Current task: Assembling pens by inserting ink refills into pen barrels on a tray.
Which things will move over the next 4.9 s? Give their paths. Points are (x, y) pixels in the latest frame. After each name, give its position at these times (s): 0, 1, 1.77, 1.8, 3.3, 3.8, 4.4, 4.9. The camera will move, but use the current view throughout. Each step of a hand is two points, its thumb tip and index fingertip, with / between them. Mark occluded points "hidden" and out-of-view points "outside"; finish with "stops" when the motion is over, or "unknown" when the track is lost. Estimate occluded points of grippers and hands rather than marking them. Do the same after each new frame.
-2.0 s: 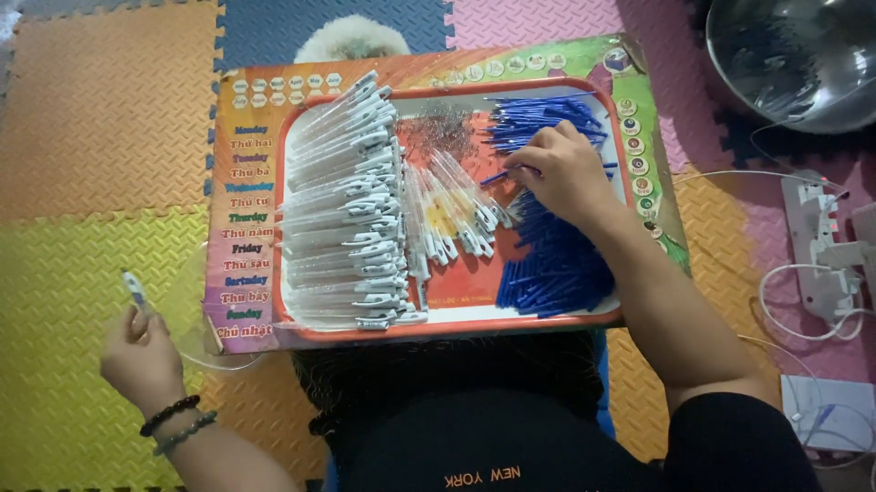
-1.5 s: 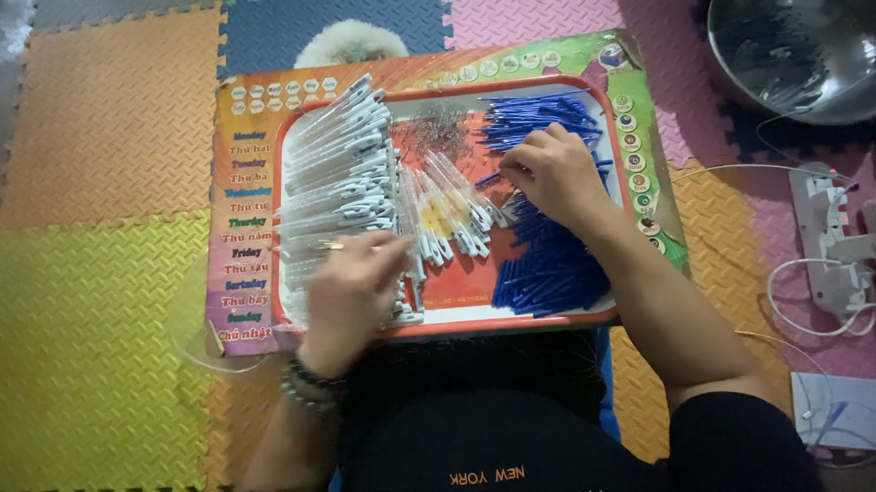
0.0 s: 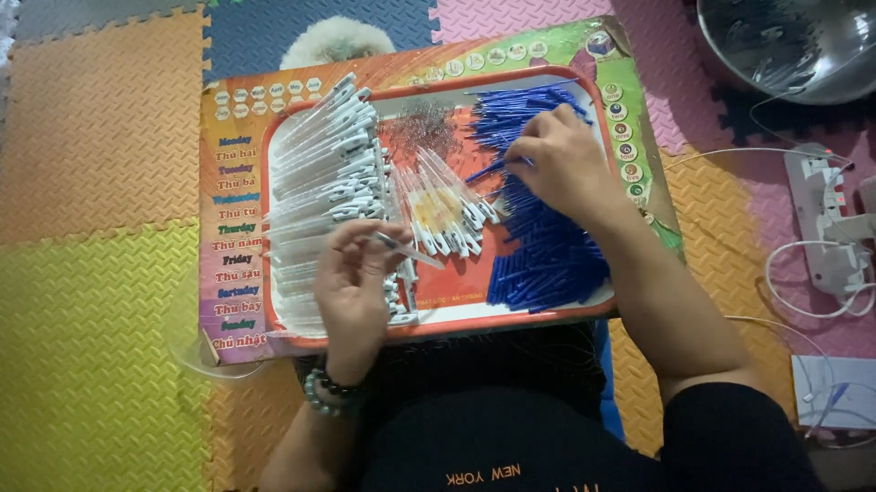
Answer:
clear pen barrel with white clip: (402, 249) (470, 241) (464, 242) (464, 242) (466, 240) (444, 246) (444, 235) (451, 235)
blue pen plunger: (482, 174) (482, 174) (482, 174) (482, 174) (482, 174) (482, 174) (476, 166) (470, 191)
thin blue ink refill: hidden hidden (513, 149) (516, 150) (478, 208) (444, 249) (444, 240) (449, 241)
left hand: (378, 239)/(377, 219) (470, 276)/(467, 238) (466, 276)/(460, 238) (466, 276)/(460, 238) (462, 272)/(461, 239) (447, 267)/(444, 240) (448, 269)/(438, 230) (450, 269)/(441, 231)
right hand: (509, 165)/(515, 158) (482, 196)/(481, 197) (527, 153)/(528, 147) (534, 153)/(537, 146) (490, 175)/(481, 187) (488, 164)/(483, 158) (483, 168)/(479, 164) (482, 181)/(476, 184)

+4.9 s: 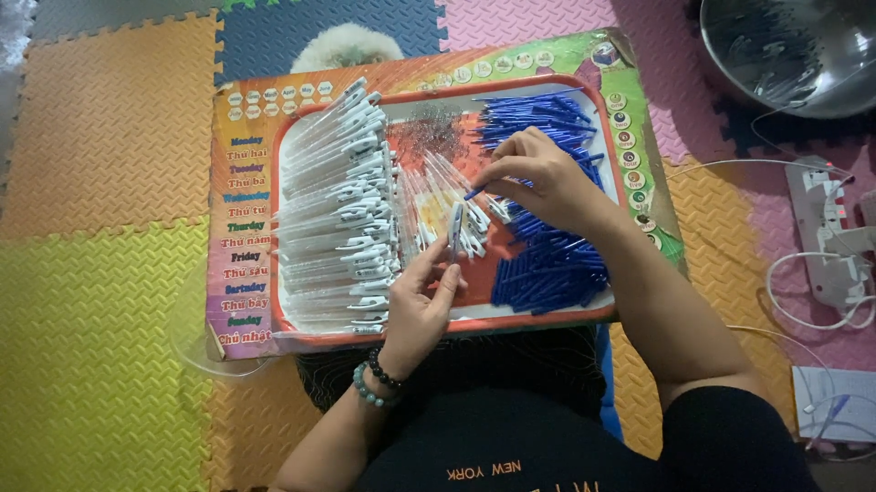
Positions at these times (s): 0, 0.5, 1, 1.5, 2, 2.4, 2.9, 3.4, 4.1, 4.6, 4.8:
left hand: (454, 269)/(445, 231) (459, 269)/(457, 235) (463, 272)/(460, 236) (462, 273)/(461, 240) (463, 273)/(462, 240) (463, 272)/(461, 239) (461, 272)/(457, 241) (462, 273)/(459, 242) stops
right hand: (486, 183)/(480, 185) (489, 198)/(482, 179) (493, 184)/(489, 162) (491, 188)/(484, 174) (495, 187)/(487, 174) (495, 183)/(481, 171) (485, 195)/(475, 185) (479, 202)/(471, 202) (484, 203)/(473, 203) (481, 207)/(482, 212) (482, 207)/(482, 213)

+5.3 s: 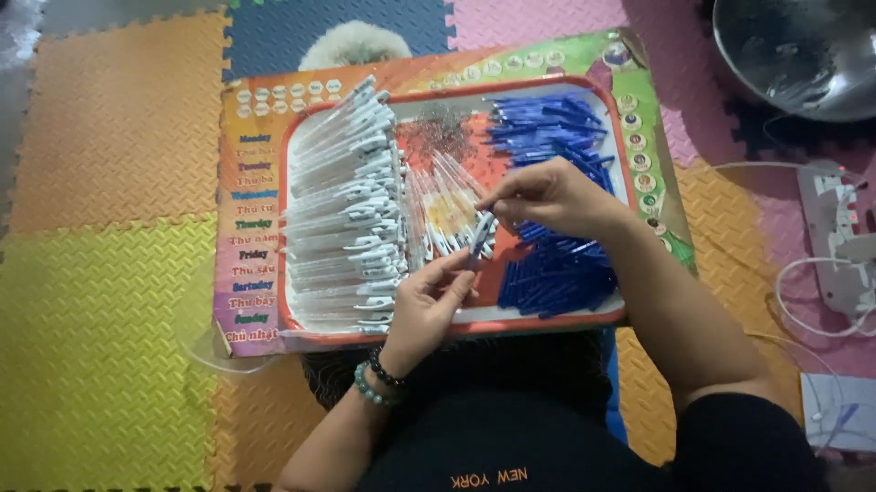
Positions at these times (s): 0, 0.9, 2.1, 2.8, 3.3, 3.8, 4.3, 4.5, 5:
left hand: (471, 276)/(470, 247) (183, 315)/(148, 308) (481, 247)/(488, 218) (482, 256)/(481, 223) (470, 266)/(472, 236) (474, 269)/(474, 239) (477, 270)/(478, 241) stops
right hand: (495, 208)/(486, 208) (517, 163)/(499, 158) (502, 179)/(499, 166) (487, 223)/(485, 209) (542, 137)/(546, 135) (540, 153)/(542, 146) (542, 149)/(544, 142) (522, 151)/(526, 144) (522, 151)/(525, 146)

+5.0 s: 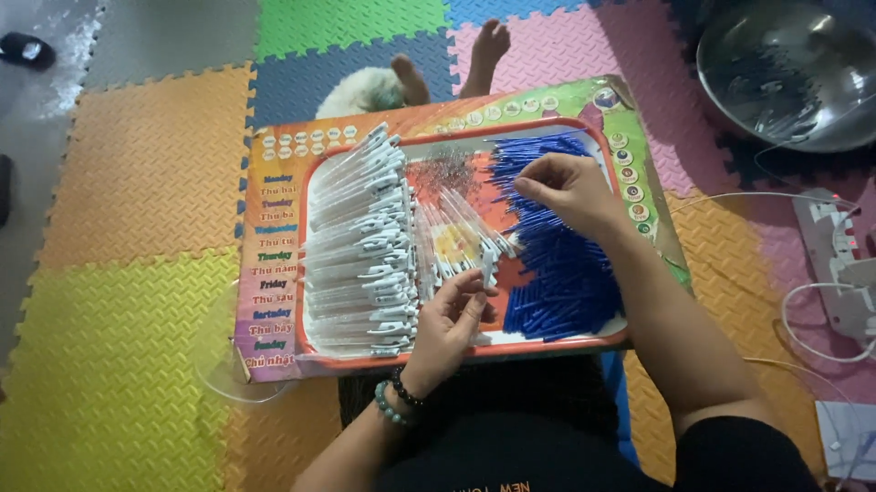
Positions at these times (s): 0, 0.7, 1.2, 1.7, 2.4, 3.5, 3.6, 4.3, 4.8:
clear pen barrel with white clip: (487, 271) (488, 272) (479, 261) (480, 264) (476, 260) (470, 263) (471, 262) stops
thin blue ink refill: (513, 193) (532, 189) (510, 202) (508, 208) (476, 261) (469, 267) stops
left hand: (481, 297)/(482, 270) (482, 297)/(484, 269) (471, 289)/(476, 260) stops
right hand: (517, 186)/(520, 182) (544, 153)/(538, 151) (545, 157)/(540, 149) (542, 162)/(535, 155) (496, 229)/(493, 229) (567, 209)/(565, 200) (558, 205)/(559, 192) (506, 229)/(497, 220) (508, 227)/(502, 225)

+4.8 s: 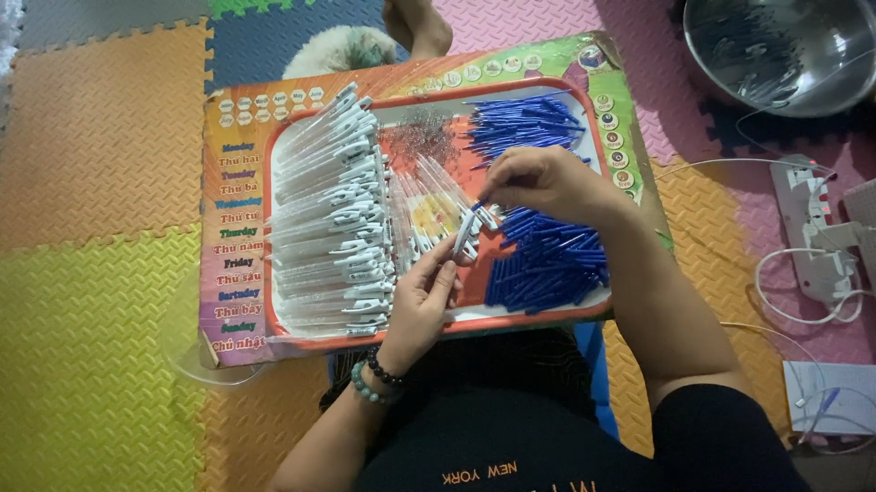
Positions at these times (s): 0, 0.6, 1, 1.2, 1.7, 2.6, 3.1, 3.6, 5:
clear pen barrel with white clip: (461, 236) (465, 238) (463, 232) (461, 234) (462, 233) (92, 292) hidden hidden hidden
thin blue ink refill: (458, 243) (462, 245) (460, 239) (458, 241) (460, 240) (96, 296) hidden hidden hidden
left hand: (449, 264)/(457, 234) (451, 263)/(460, 235) (447, 261)/(455, 233) (448, 260)/(455, 233) (450, 260)/(456, 233) (125, 317)/(100, 300) (147, 293)/(117, 277) (455, 253)/(470, 245) (456, 260)/(463, 231)
right hand: (493, 199)/(487, 197) (485, 191)/(475, 181) (477, 195)/(477, 187) (478, 192)/(477, 191) (474, 206)/(478, 209) (478, 195)/(452, 174) (477, 194)/(479, 188) (486, 171)/(488, 163) (496, 161)/(496, 148)

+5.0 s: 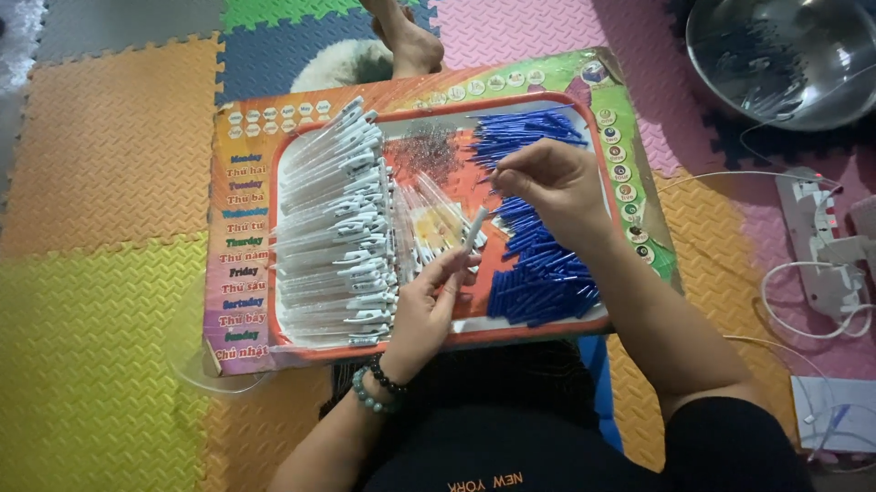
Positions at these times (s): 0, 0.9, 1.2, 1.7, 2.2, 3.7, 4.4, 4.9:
clear pen barrel with white clip: (471, 236) (461, 232) (445, 228) (459, 227) (460, 227) (475, 230) (459, 232) (471, 235)
thin blue ink refill: hidden hidden hidden hidden hidden (491, 199) (459, 238) (469, 241)
right hand: (500, 176)/(500, 163) (492, 184)/(488, 184) (529, 162)/(531, 158) (519, 154)/(521, 150) (527, 163)/(528, 156) (508, 170)/(495, 175) (552, 174)/(554, 167) (503, 190)/(499, 181)

